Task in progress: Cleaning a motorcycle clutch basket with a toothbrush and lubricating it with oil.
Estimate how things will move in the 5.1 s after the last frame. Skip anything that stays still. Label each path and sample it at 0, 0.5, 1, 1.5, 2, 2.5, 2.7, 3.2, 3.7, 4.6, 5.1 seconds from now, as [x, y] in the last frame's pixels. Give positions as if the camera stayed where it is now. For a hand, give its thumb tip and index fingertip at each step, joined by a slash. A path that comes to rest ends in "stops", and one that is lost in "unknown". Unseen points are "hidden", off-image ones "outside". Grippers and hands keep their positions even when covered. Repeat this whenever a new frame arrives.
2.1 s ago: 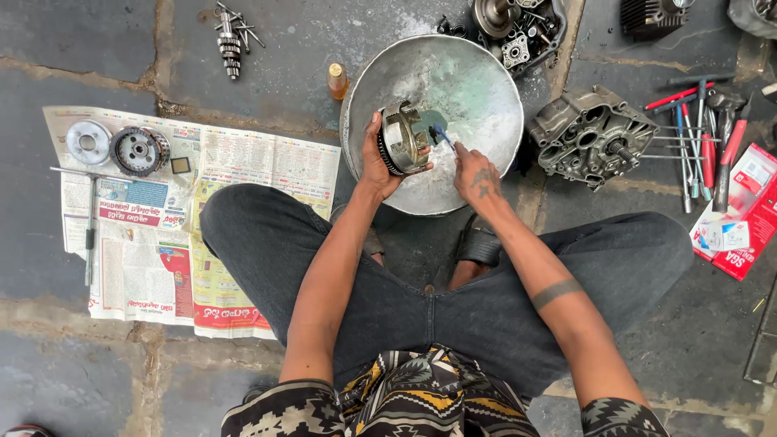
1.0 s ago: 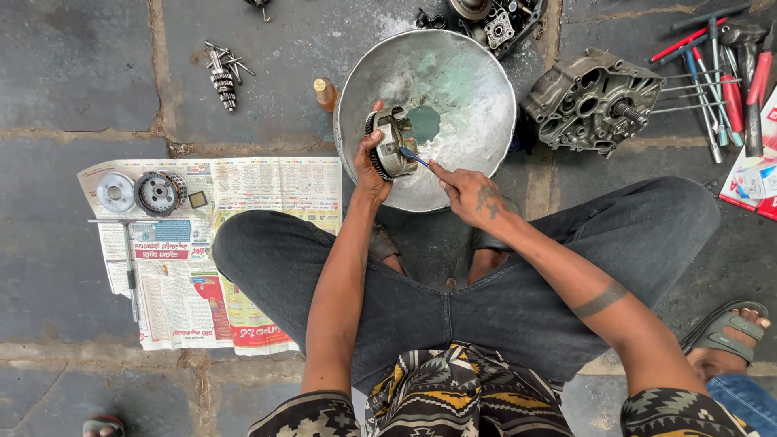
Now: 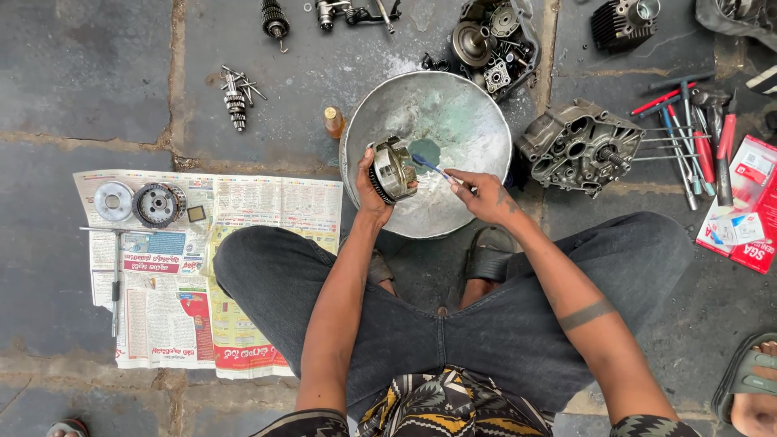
blue and white toothbrush: [437, 171] [443, 170] [425, 172] [427, 184] [429, 174] [426, 174] [422, 181] [433, 171] [438, 171] [425, 173] [424, 186]
left hand: [368, 150]/[396, 144] [367, 150]/[400, 147] [379, 149]/[405, 144] [385, 153]/[408, 148] [382, 153]/[406, 149] [381, 153]/[405, 151] [380, 152]/[403, 149] [377, 152]/[398, 144] [370, 148]/[400, 144] [381, 153]/[397, 137] [379, 153]/[394, 133]
right hand: [452, 188]/[445, 170] [458, 189]/[454, 182] [443, 197]/[432, 175] [451, 205]/[434, 187] [456, 201]/[440, 178] [449, 197]/[435, 178] [444, 203]/[429, 184] [449, 191]/[441, 171] [450, 191]/[445, 174] [441, 197]/[433, 176] [445, 208]/[433, 190]

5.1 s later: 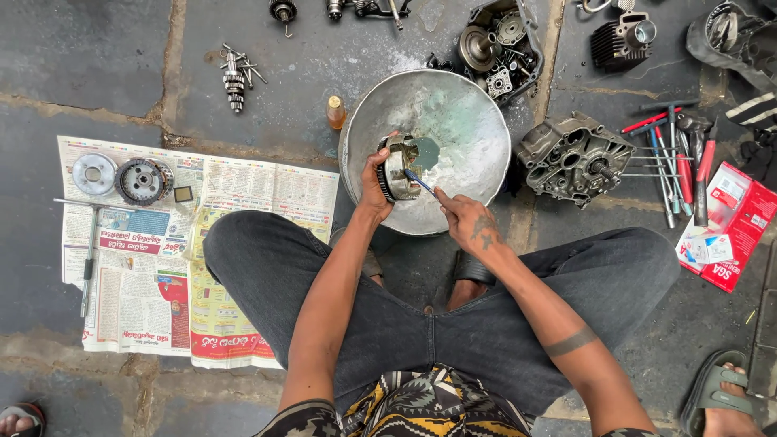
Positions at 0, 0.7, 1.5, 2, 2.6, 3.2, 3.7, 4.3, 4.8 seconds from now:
metal clutch basket: [398, 168] [401, 168] [395, 165] [399, 166] [398, 165] [395, 162] [404, 159] [413, 159] [417, 161]
blue and white toothbrush: [425, 186] [429, 174] [454, 162] [442, 159] [432, 175] [438, 172] [444, 166] [424, 165] [418, 174]
left hand: [384, 150]/[399, 132] [386, 152]/[403, 133] [375, 149]/[401, 141] [380, 148]/[395, 131] [382, 151]/[397, 133] [375, 151]/[398, 143] [378, 152]/[397, 145] [390, 147]/[407, 144] [395, 149]/[410, 146]
right hand: [444, 209]/[434, 191] [449, 198]/[439, 177] [465, 181]/[463, 164] [455, 182]/[453, 162] [452, 198]/[443, 179] [446, 184]/[442, 176] [451, 181]/[451, 167] [434, 192]/[435, 171] [429, 201]/[426, 180]

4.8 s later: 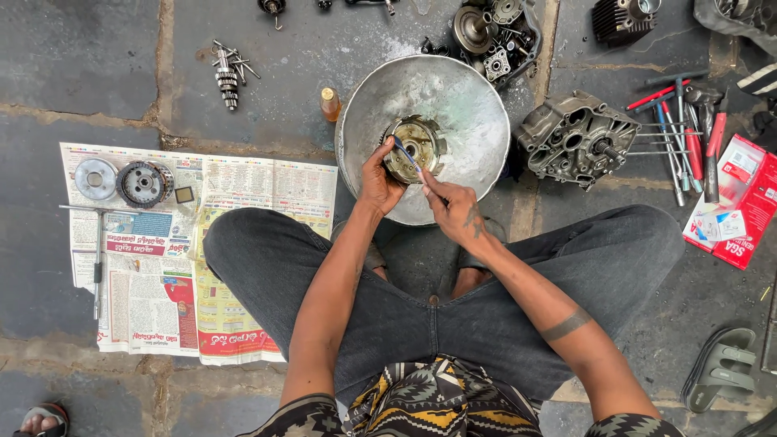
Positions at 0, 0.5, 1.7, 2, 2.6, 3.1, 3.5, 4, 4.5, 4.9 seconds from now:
blue and white toothbrush: [414, 164] [416, 165] [421, 166] [427, 156] [431, 155] [430, 154] [427, 153] [420, 168] [414, 173] [438, 137]
right hand: [426, 191]/[422, 169] [429, 192]/[427, 172] [430, 191]/[430, 172] [439, 185]/[440, 165] [441, 181]/[443, 164] [444, 182]/[442, 160] [441, 182]/[437, 159] [434, 192]/[426, 171] [434, 199]/[426, 180] [451, 164]/[451, 144]

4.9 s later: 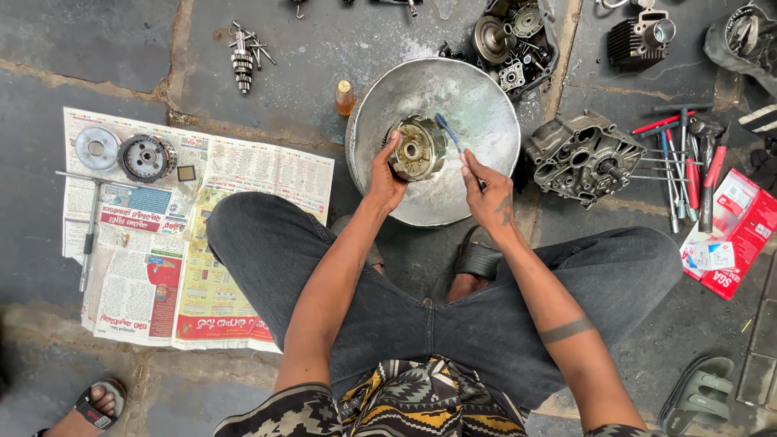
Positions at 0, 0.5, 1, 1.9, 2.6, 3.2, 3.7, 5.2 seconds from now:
metal clutch basket: [414, 149] [419, 152] [425, 152] [426, 156] stops
blue and white toothbrush: [454, 140] [448, 175] [428, 167] [439, 160] [428, 173] [449, 158] [443, 160] [427, 173]
left hand: [392, 134]/[409, 131] [394, 137]/[411, 134] [401, 138]/[415, 138] [405, 139]/[414, 138] [409, 150]/[416, 146] [409, 154]/[410, 130] [413, 144]/[405, 138] [408, 149]/[421, 148]
right hand: [465, 168]/[466, 149] [456, 187]/[450, 173] [441, 197]/[437, 174] [449, 189]/[448, 166] [438, 203]/[435, 180] [459, 188]/[459, 167] [452, 191]/[452, 169] [440, 203]/[437, 178]

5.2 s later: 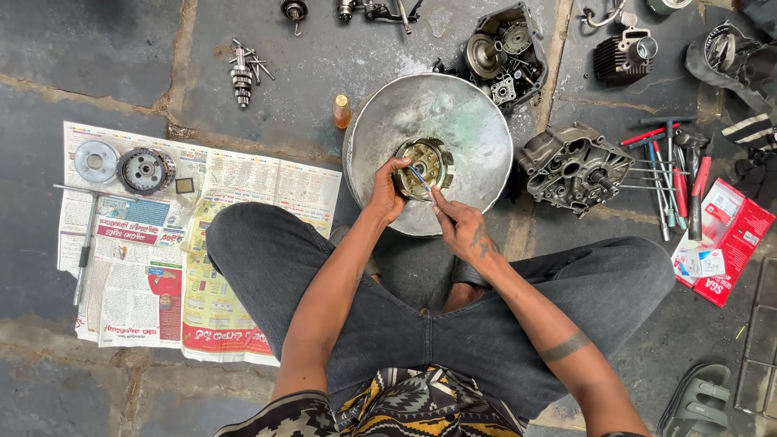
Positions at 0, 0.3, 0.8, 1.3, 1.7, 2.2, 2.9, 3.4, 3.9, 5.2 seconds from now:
metal clutch basket: [421, 169] [412, 168] [402, 166] [411, 162] [416, 163] [417, 160] [416, 162] [414, 165] [417, 161] [417, 171]
blue and white toothbrush: [422, 182] [438, 168] [440, 179] [414, 177] [417, 173] [421, 176] [435, 165] [431, 170] [438, 165] [448, 183]
left hand: [403, 159]/[415, 158] [389, 159]/[397, 159] [381, 152]/[391, 151] [390, 151]/[399, 151] [393, 152]/[402, 152] [399, 153]/[407, 153] [400, 147]/[402, 139] [399, 150]/[409, 150] [404, 158]/[409, 158] [406, 160]/[402, 156]
right hand: [435, 211]/[432, 187] [447, 191]/[448, 172] [450, 193]/[444, 181] [427, 206]/[425, 184] [427, 203]/[426, 179] [429, 204]/[428, 183] [443, 194]/[443, 173] [442, 201]/[441, 178] [448, 194]/[447, 173] [452, 196]/[450, 185]

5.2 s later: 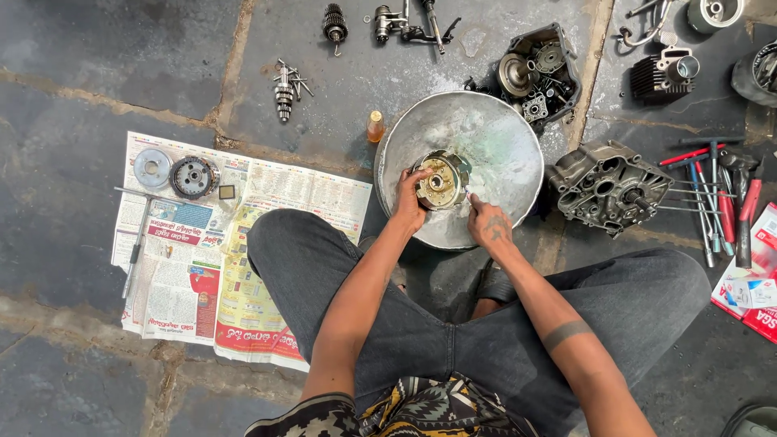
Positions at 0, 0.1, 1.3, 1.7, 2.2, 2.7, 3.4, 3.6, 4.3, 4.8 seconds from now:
blue and white toothbrush: [467, 194] [466, 190] [444, 184] [443, 183] [455, 180] [473, 183] [451, 190] [442, 194] [446, 186] [444, 188]
left hand: [427, 170]/[423, 166] [425, 172]/[421, 168] [423, 163]/[433, 163] [424, 162]/[427, 156] [425, 164]/[433, 151] [412, 163]/[421, 161] [428, 177]/[427, 164] [426, 172]/[422, 159] [423, 178]/[421, 158] [422, 178]/[421, 159]
right hand: [471, 206]/[469, 196] [474, 204]/[473, 193] [453, 216]/[452, 194] [452, 218]/[452, 195] [463, 214]/[463, 192] [477, 199]/[478, 185] [460, 217]/[462, 197] [454, 221]/[452, 199] stops

